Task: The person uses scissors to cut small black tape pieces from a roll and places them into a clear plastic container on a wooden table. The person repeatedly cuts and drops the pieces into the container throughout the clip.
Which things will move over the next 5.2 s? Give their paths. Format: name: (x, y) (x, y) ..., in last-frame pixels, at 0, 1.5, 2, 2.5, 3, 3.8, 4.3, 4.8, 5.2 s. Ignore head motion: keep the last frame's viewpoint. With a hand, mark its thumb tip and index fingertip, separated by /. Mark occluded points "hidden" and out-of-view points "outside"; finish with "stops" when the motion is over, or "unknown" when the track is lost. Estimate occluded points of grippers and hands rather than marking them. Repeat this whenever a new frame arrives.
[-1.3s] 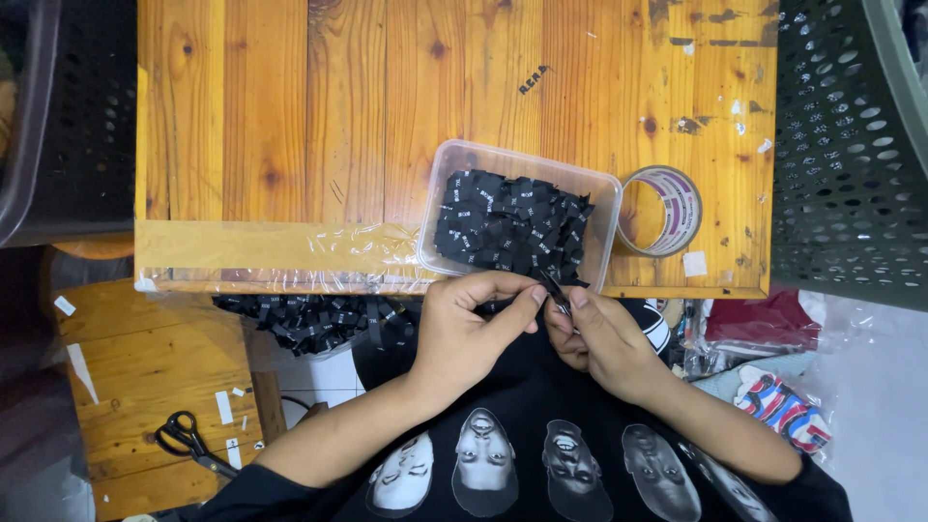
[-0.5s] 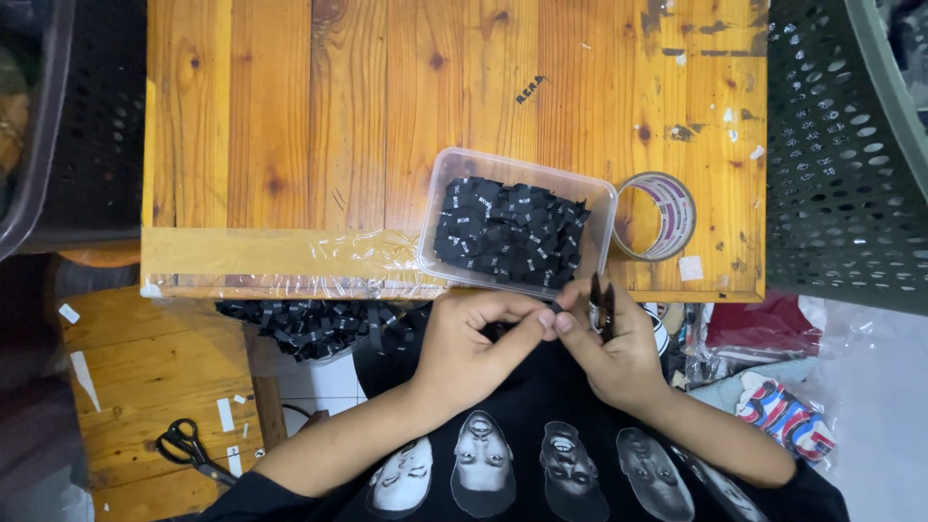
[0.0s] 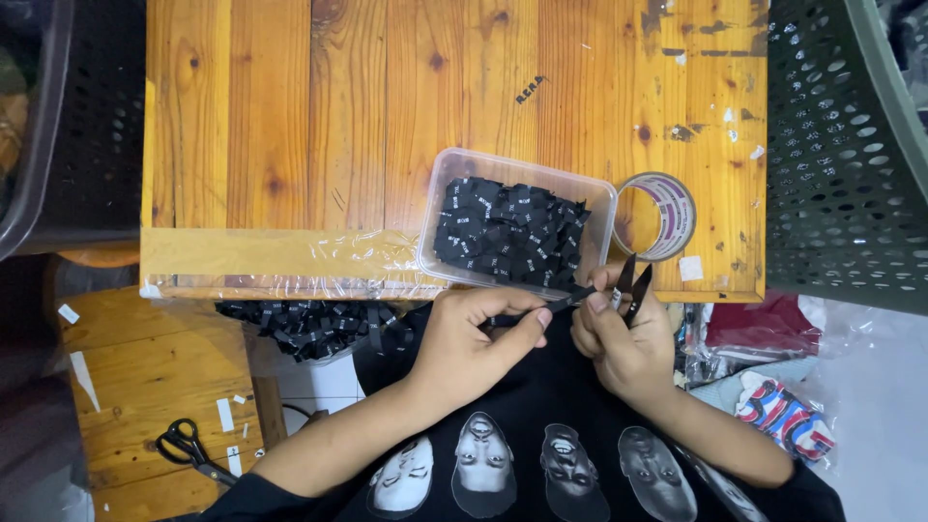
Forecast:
small black thread snips: (628, 294) (556, 304) (556, 303) (603, 304) (639, 297) (567, 312) (561, 310) stops
long black printed tape strip: (558, 304) (534, 298) (535, 299) (552, 303) (562, 305) (537, 292) stops
left hand: (541, 312)/(553, 308) (536, 293)/(545, 295) (539, 298)/(548, 300) (541, 301)/(554, 305) (548, 311)/(559, 314) (525, 291)/(528, 281) (539, 296)/(543, 287) stops
right hand: (595, 297)/(587, 288) (573, 293)/(557, 345) (573, 292)/(560, 344) (587, 305)/(556, 310) (608, 292)/(595, 286) (586, 297)/(546, 336) (579, 293)/(556, 345) stops

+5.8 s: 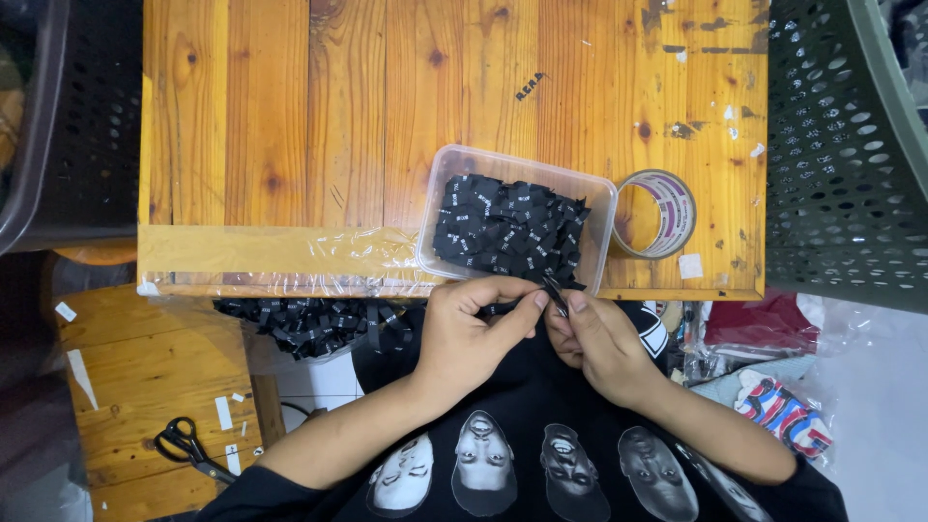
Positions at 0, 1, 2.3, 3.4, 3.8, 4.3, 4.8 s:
small black thread snips: (558, 300) (639, 296) (604, 303) (562, 302) stops
long black printed tape strip: (539, 296) (567, 305) (545, 294) stops
left hand: (541, 296)/(543, 286) (557, 310)/(570, 309) (537, 303)/(545, 293) (538, 293)/(540, 281) stops
right hand: (577, 289)/(565, 342) (603, 291)/(590, 287) (630, 299)/(568, 311) (580, 291)/(557, 341) stops

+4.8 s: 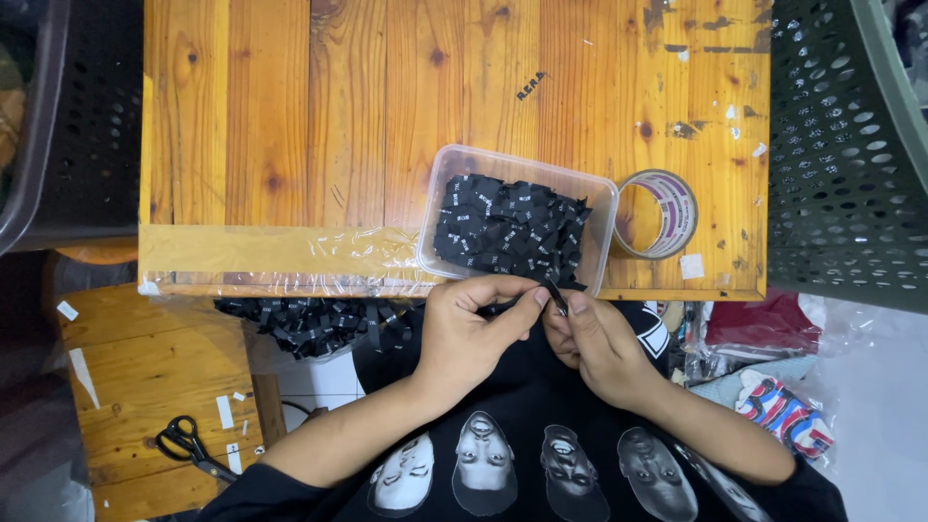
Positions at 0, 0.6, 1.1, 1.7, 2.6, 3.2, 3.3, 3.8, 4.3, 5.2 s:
small black thread snips: (558, 302) (559, 300) (613, 310) (624, 298) (561, 310) (560, 309) (560, 309) (561, 307) (560, 305) (635, 290)
long black printed tape strip: (542, 291) (543, 292) (561, 310) (548, 297) (544, 294) (545, 296) (545, 296) (545, 296) (544, 296) (563, 304)
left hand: (541, 292)/(544, 282) (542, 295)/(545, 286) (554, 313)/(568, 318) (542, 310)/(549, 306) (547, 297)/(554, 296) (549, 301)/(555, 301) (548, 301)/(558, 300) (547, 301)/(557, 300) (542, 299)/(551, 295) (548, 310)/(558, 309)
right hand: (577, 289)/(560, 343) (576, 289)/(563, 344) (569, 308)/(570, 304) (631, 301)/(588, 305) (576, 295)/(553, 344) (576, 297)/(559, 345) (577, 297)/(557, 345) (576, 297)/(559, 345) (576, 293)/(563, 345) (614, 293)/(594, 289)

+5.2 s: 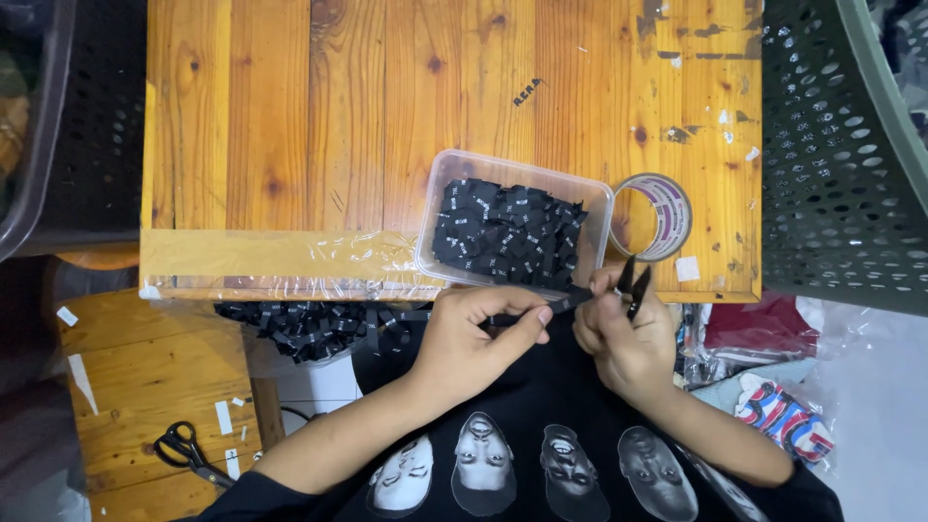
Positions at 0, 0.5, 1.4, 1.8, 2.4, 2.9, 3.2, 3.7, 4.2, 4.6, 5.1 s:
small black thread snips: (629, 291) (562, 313) (609, 299) (608, 294) (567, 312) (563, 310) (561, 305) (558, 303) (575, 307) (614, 300) (619, 301)
long black printed tape strip: (558, 306) (537, 291) (558, 307) (547, 299) (543, 294) (544, 294) (543, 293) (542, 294) (541, 297) (563, 307) (549, 287)
left hand: (544, 311)/(553, 310) (532, 289)/(540, 285) (549, 306)/(558, 308) (537, 308)/(543, 298) (536, 296)/(542, 286) (537, 298)/(543, 285) (537, 297)/(545, 286) (535, 296)/(544, 286) (536, 298)/(546, 290) (557, 314)/(568, 312) (549, 296)/(555, 290)
right hand: (609, 295)/(589, 291) (580, 305)/(542, 338) (580, 303)/(560, 299) (603, 300)/(581, 294) (586, 302)/(545, 343) (579, 294)/(555, 342) (579, 292)/(555, 339) (578, 291)/(555, 341) (600, 290)/(558, 329) (578, 295)/(576, 287) (646, 283)/(581, 294)

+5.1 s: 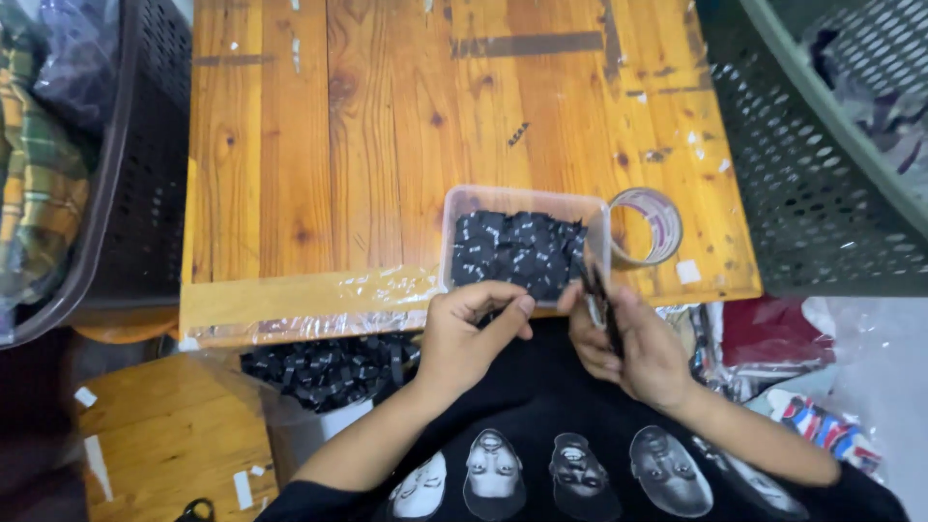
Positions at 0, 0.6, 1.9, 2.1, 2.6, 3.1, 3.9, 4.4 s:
small black thread snips: (600, 304) (552, 319) (548, 322) (549, 322) (548, 319) (547, 320) (539, 315) (588, 320)
long black printed tape strip: (528, 296) (525, 297) (530, 307) (530, 307) (530, 305) (528, 306) (527, 305) (551, 329)
left hand: (529, 305)/(535, 298) (528, 303)/(527, 294) (532, 310)/(535, 306) (533, 311)/(537, 307) (533, 309)/(535, 308) (532, 309)/(534, 311) (530, 308)/(533, 312) (548, 336)/(558, 343)
right hand: (624, 285)/(564, 300) (566, 303)/(537, 341) (566, 313)/(547, 358) (565, 310)/(549, 358) (563, 308)/(547, 356) (561, 305)/(550, 360) (557, 310)/(546, 355) (559, 326)/(552, 315)

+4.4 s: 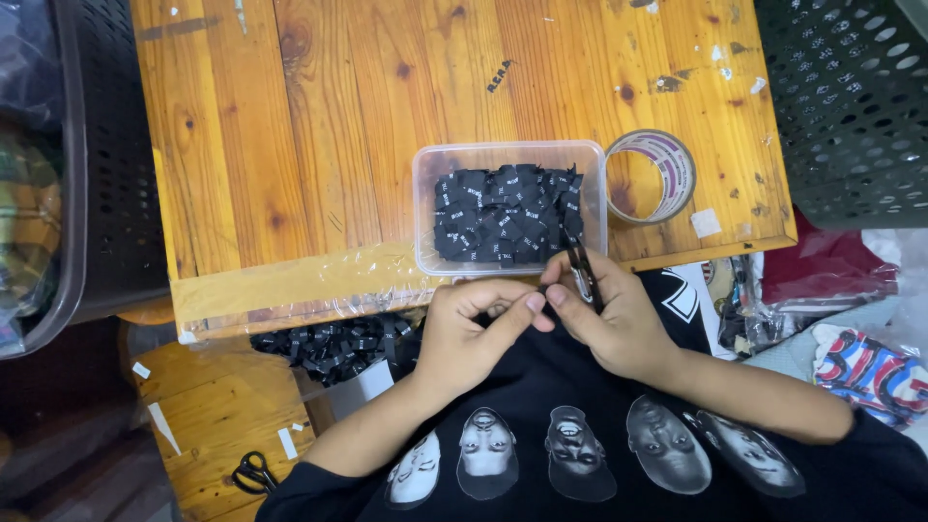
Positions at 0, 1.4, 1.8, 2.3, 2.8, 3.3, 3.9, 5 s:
small black thread snips: (584, 278) (599, 273) (605, 266) (556, 284) (546, 285) (538, 278) stops
long black printed tape strip: (544, 291) (546, 290) (545, 283) (514, 257) (520, 268) stops
left hand: (538, 297)/(549, 303) (541, 295)/(553, 294) (530, 294)/(537, 286) (505, 271)/(510, 257) (516, 274)/(517, 262) (517, 275)/(517, 267) stops
right hand: (554, 288)/(546, 278) (556, 281)/(552, 271) (566, 273)/(558, 268) (570, 272)/(535, 311) (558, 265)/(553, 330) stops

